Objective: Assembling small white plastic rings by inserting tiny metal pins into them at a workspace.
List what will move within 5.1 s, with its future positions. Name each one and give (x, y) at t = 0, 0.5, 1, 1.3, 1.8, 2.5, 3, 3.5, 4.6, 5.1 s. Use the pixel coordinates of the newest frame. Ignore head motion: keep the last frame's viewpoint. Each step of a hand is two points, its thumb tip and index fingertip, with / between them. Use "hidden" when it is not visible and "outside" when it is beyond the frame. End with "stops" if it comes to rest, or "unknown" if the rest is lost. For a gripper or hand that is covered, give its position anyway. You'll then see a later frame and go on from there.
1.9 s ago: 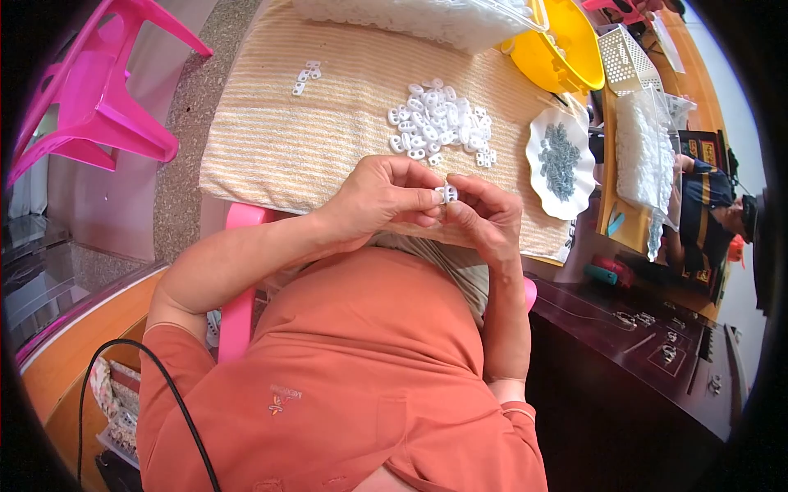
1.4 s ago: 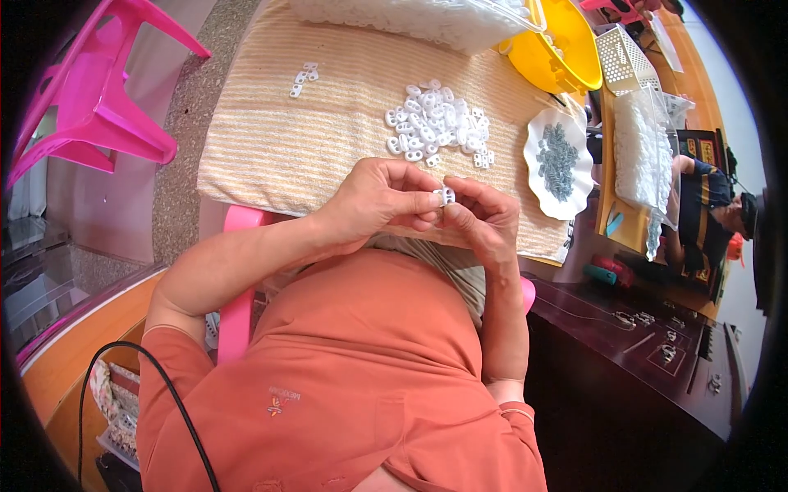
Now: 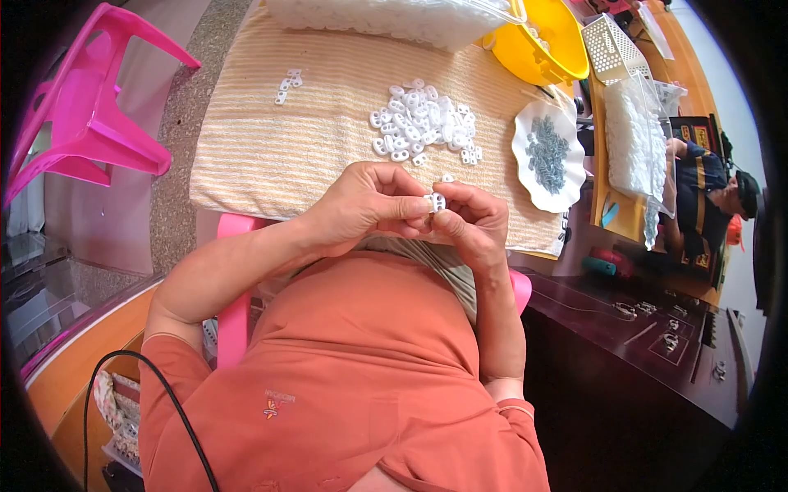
left hand: (422, 200)/(423, 199) (421, 200)/(423, 198) (418, 198)/(421, 197) (418, 196)/(420, 196) (421, 195)/(416, 200) (422, 204)/(420, 206) (419, 206)/(416, 203) (417, 198)/(418, 198) (413, 179)/(413, 174) (389, 144)/(390, 139)
right hand: (440, 216)/(435, 188) (437, 215)/(437, 187) (436, 214)/(434, 185) (434, 216)/(433, 187) (431, 215)/(433, 189) (425, 222)/(429, 193) (422, 223)/(432, 202) (442, 205)/(451, 193) (493, 148)/(494, 136) (429, 177)/(432, 165)

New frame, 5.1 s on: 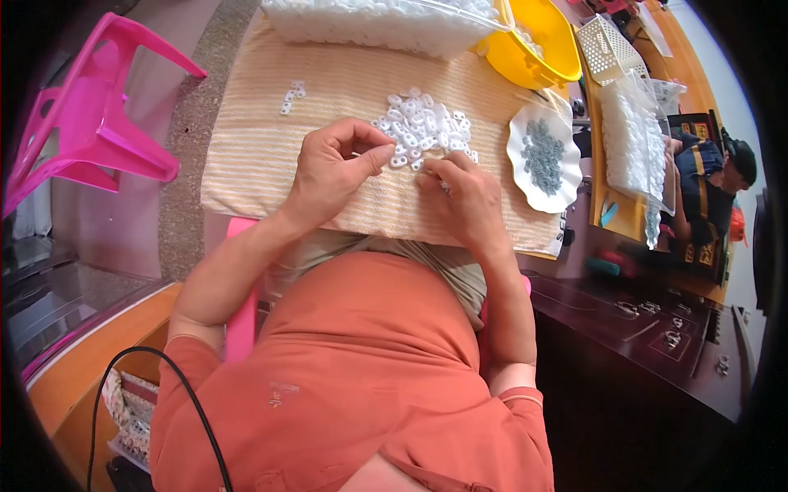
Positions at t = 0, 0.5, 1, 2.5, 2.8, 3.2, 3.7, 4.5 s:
small white plastic insert: (416, 165) (418, 178) (419, 191) (420, 200) (419, 193) stops
left hand: (388, 150)/(389, 145) (401, 169)/(401, 163) (415, 198)/(422, 189) (417, 202)/(420, 194) (414, 196)/(419, 189) stops
right hand: (427, 181)/(430, 170) (431, 171)/(433, 168) (425, 197)/(425, 197) (530, 156)/(532, 156) (537, 159)/(540, 160) (534, 162)/(536, 152) (445, 190)/(441, 184) (435, 197)/(429, 188)

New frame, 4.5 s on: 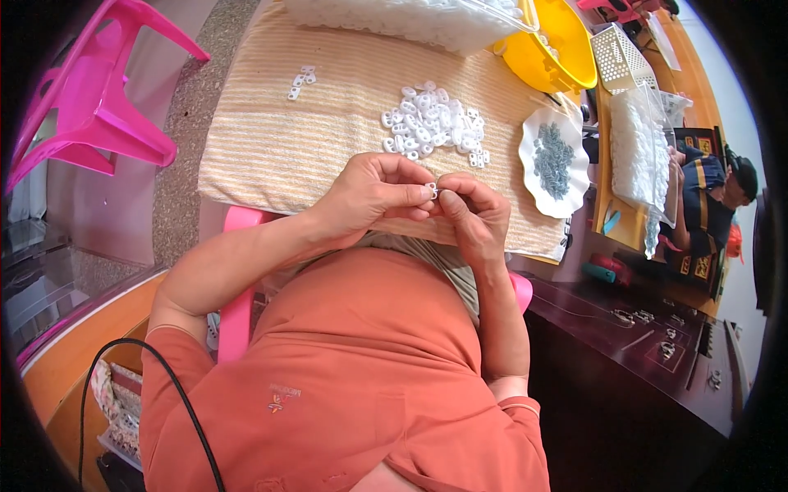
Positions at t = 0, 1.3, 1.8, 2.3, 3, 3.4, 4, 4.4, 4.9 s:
white oval plastic ring housing: hidden hidden hidden hidden (473, 166) (452, 178) stops
right hand: (445, 195)/(439, 186) (445, 191)/(436, 187) (477, 164)/(481, 152) (480, 150)/(482, 141) (484, 171)/(478, 157) (457, 190)/(454, 170) stops

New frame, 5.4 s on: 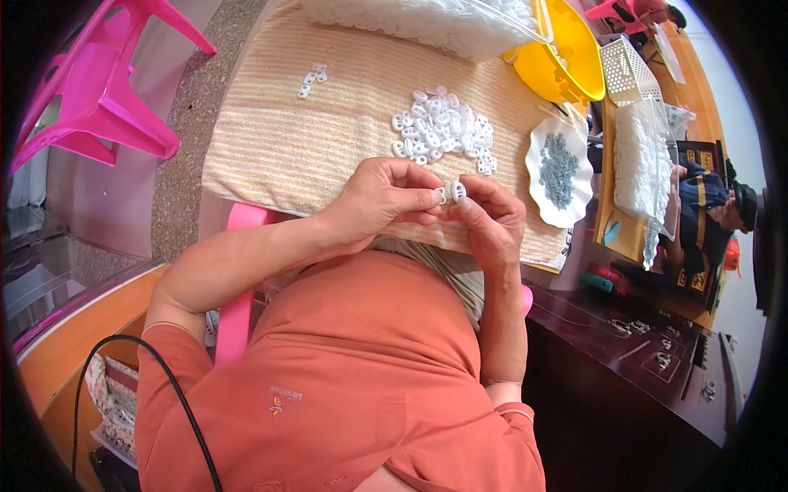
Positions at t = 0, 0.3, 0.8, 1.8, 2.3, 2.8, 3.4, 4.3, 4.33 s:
white oval plastic ring housing: (458, 191) (455, 193) (450, 194) stops
right hand: (463, 201)/(460, 181) (459, 203)/(457, 183) (455, 204)/(451, 185) (453, 205)/(447, 186) (452, 206)/(446, 186) (448, 209)/(445, 189) stops

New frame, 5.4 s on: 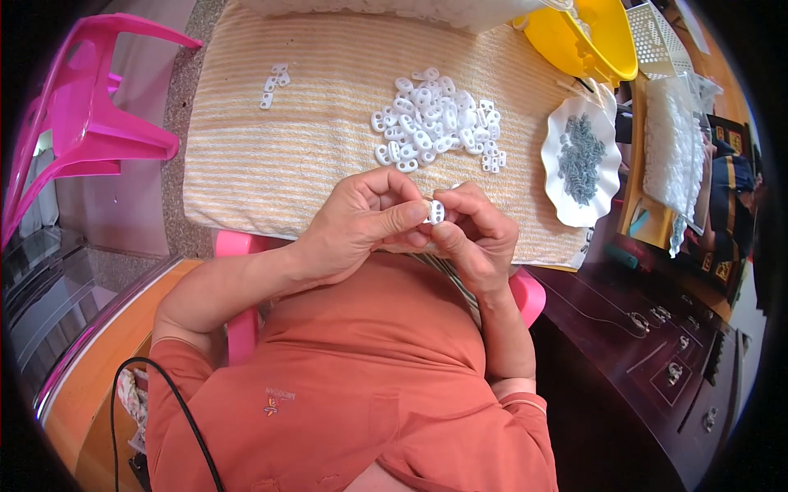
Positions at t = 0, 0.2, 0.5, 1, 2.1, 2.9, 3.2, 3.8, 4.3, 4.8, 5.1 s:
white oval plastic ring housing: (436, 213) (433, 215) (430, 213) (433, 210) (593, 142) hidden hidden hidden hidden hidden hidden
left hand: (418, 204)/(418, 206) (418, 206)/(416, 207) (417, 204)/(415, 207) (422, 203)/(418, 203) (423, 211)/(426, 210) (423, 199)/(421, 198) (423, 198)/(421, 197) (424, 199)/(422, 199) (425, 199)/(421, 197) (426, 211)/(436, 193) (428, 219)/(440, 201)
right hand: (433, 227)/(434, 199) (430, 228)/(431, 199) (428, 226)/(431, 198) (428, 225)/(432, 192) (581, 153)/(600, 139) (484, 141)/(493, 118) (474, 148)/(478, 131) (491, 167)/(498, 153) (497, 163)/(501, 159) (442, 203)/(438, 207) (447, 208)/(443, 211)

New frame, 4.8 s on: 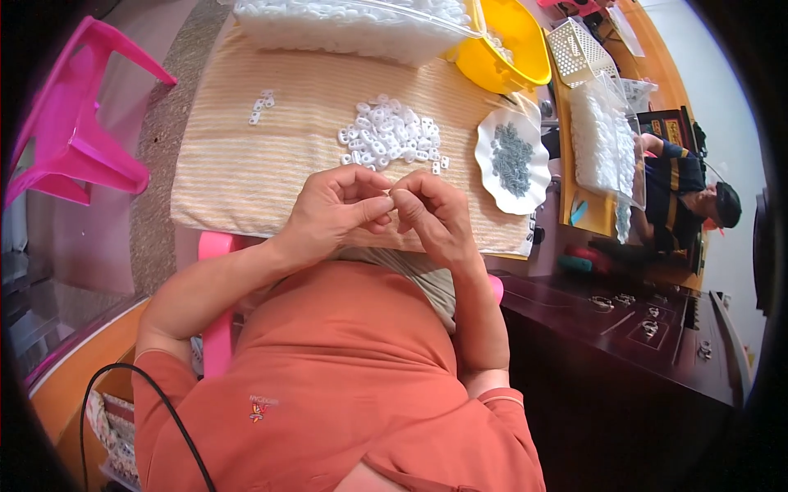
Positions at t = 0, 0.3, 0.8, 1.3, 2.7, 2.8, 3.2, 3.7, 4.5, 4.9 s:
small white plastic insert: (388, 193) (394, 200) stops
right hand: (398, 194)/(395, 200) (403, 198)/(399, 204) (498, 169)/(504, 158) (500, 159)/(498, 149) (498, 158)/(495, 149) (501, 161)/(497, 150) (507, 164)/(505, 158) (508, 167)/(510, 163) (408, 205)/(408, 202) (405, 205)/(404, 203)

